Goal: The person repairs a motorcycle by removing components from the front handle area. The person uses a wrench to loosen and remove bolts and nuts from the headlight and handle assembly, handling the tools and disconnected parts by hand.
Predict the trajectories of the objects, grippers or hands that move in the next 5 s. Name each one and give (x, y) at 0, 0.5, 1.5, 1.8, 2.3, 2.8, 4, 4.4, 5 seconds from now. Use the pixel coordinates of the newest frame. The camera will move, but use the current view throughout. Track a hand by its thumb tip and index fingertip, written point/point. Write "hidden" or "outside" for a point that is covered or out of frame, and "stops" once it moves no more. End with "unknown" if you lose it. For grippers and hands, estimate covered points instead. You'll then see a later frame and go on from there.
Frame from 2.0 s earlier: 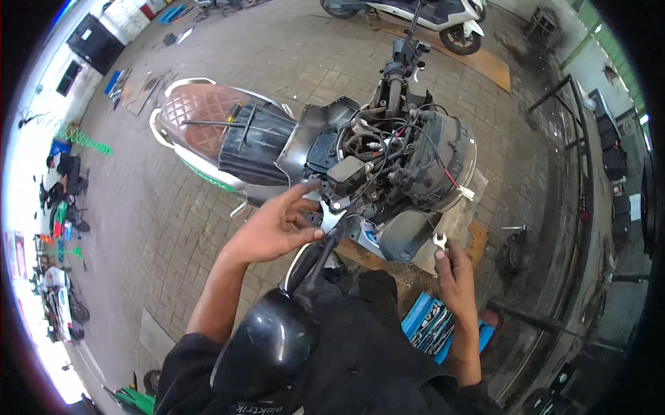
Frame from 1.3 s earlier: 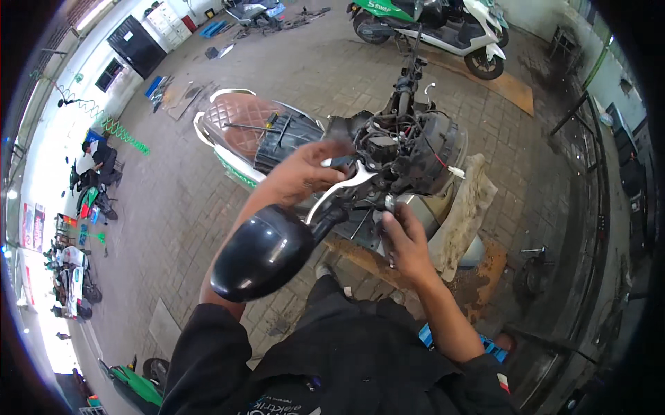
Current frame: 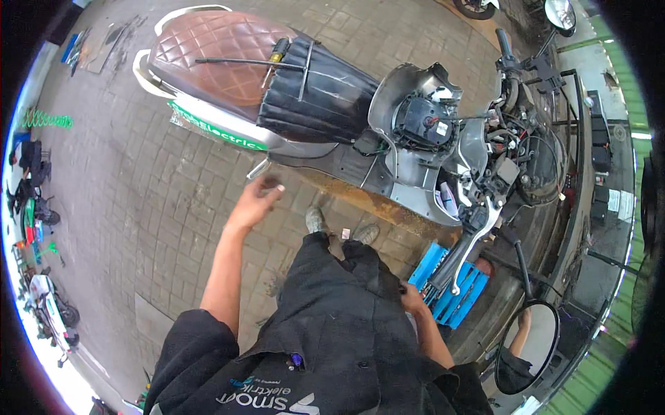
silver brake lever with black master cylinder: (494, 202) (494, 202) (492, 205) (517, 194) (541, 214) (537, 210) (516, 217) (522, 217) (511, 218)
left hand: (284, 189)/(280, 180) (304, 214)/(300, 199) (474, 259)/(474, 211) (512, 269)/(517, 212) (490, 249)/(502, 238) (460, 181)/(466, 169) (502, 202)/(494, 179) (497, 206)/(498, 176) (485, 189)/(494, 174)
right hand: (395, 293)/(391, 285) (400, 313)/(401, 307) (489, 209)/(499, 210) (514, 194)/(512, 201) (542, 229)/(535, 214) (534, 216)/(520, 202) (497, 225)/(514, 220) (507, 227)/(522, 216) (494, 225)/(512, 221)

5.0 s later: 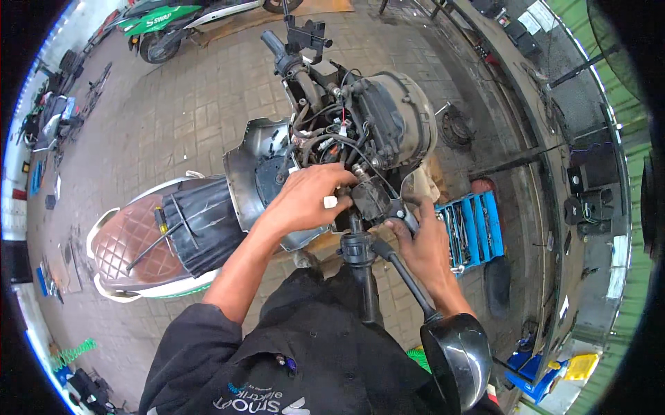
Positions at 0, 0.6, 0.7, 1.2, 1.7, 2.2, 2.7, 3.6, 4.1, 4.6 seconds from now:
silver brake lever with black master cylinder: (393, 209) (390, 212) (391, 212) (390, 211) (395, 193) (389, 211) (380, 216) (384, 212) (383, 215) (395, 203)
left hand: (350, 205)/(350, 180) (352, 203)/(349, 179) (356, 200)/(351, 176) (344, 182)/(334, 159) (378, 209)/(353, 189) (367, 205)/(355, 191) (378, 211)/(355, 195) (373, 214)/(352, 184) (370, 220)/(351, 192) (375, 220)/(352, 198)
right hand: (391, 221)/(411, 195) (384, 223)/(404, 201) (384, 222)/(404, 201) (389, 222)/(403, 197) (412, 202)/(410, 178) (395, 223)/(400, 200) (378, 239)/(390, 219) (373, 226)/(375, 222) (386, 233)/(386, 237) (403, 220)/(420, 189)

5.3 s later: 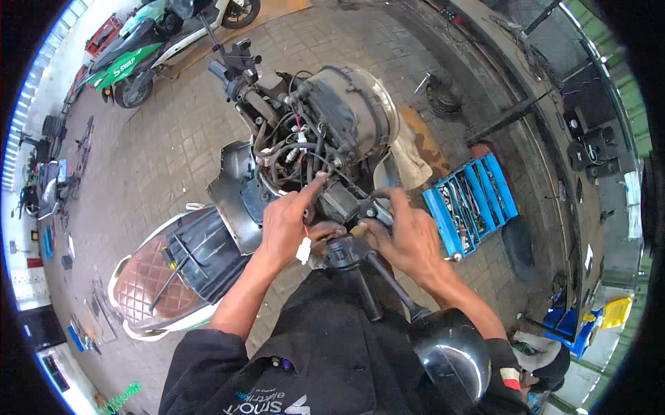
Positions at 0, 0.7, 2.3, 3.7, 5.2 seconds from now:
scooter handlebar assembly with headlight and mirrors: (296, 143) (305, 153) (294, 149) stops
left hand: (336, 231)/(322, 178) (339, 228)/(316, 220) (360, 228)/(361, 201) (313, 220)/(308, 192) (331, 238)/(334, 219)
right hand: (368, 226)/(383, 196) (376, 220)/(396, 192) (372, 200)/(379, 189) (378, 220)/(367, 230) (378, 215)/(367, 236)

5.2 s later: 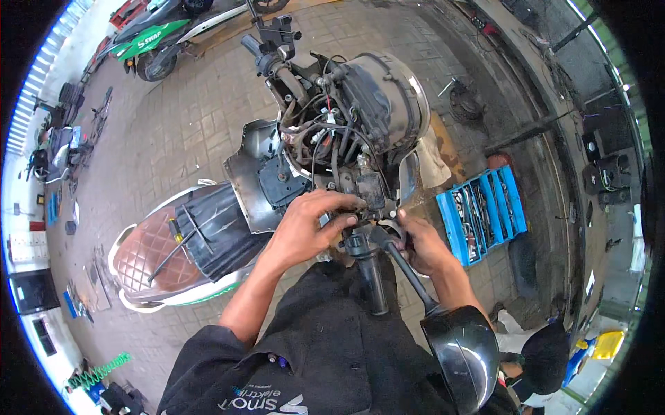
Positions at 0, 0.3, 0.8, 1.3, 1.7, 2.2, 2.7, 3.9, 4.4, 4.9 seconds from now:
left hand: (352, 221)/(357, 203) (365, 197)/(355, 159) (365, 187)/(356, 158) (359, 226)/(365, 207) (345, 210)/(346, 198) (359, 222)/(355, 207) (349, 225)/(352, 205) (369, 211)/(323, 162) (325, 223)/(293, 209) (260, 177)/(252, 170)
right hand: (400, 206)/(386, 227) (397, 205)/(388, 228) (398, 203)/(396, 224) (399, 204)/(390, 223) (398, 204)/(391, 222) (400, 202)/(391, 223) (401, 202)/(391, 222) (423, 204)/(415, 199) (419, 198)/(403, 193) (421, 264)/(420, 265)

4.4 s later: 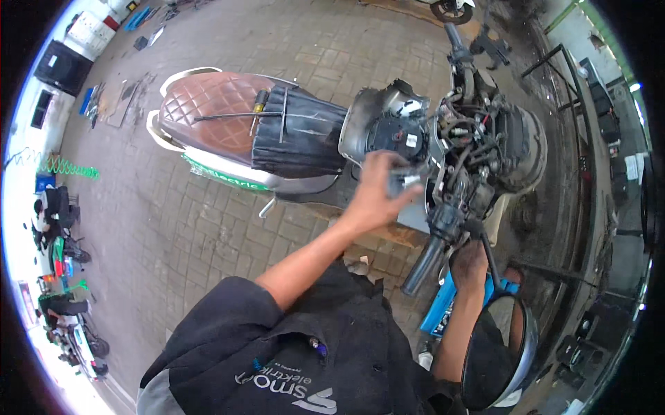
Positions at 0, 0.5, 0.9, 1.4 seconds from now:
left hand: (416, 191)/(400, 161) (383, 121)/(380, 110) (398, 118)/(397, 116) (404, 129)/(404, 130)
right hand: (475, 235)/(465, 224) (417, 294)/(413, 296) (369, 304)/(368, 306) (360, 294)/(360, 298)

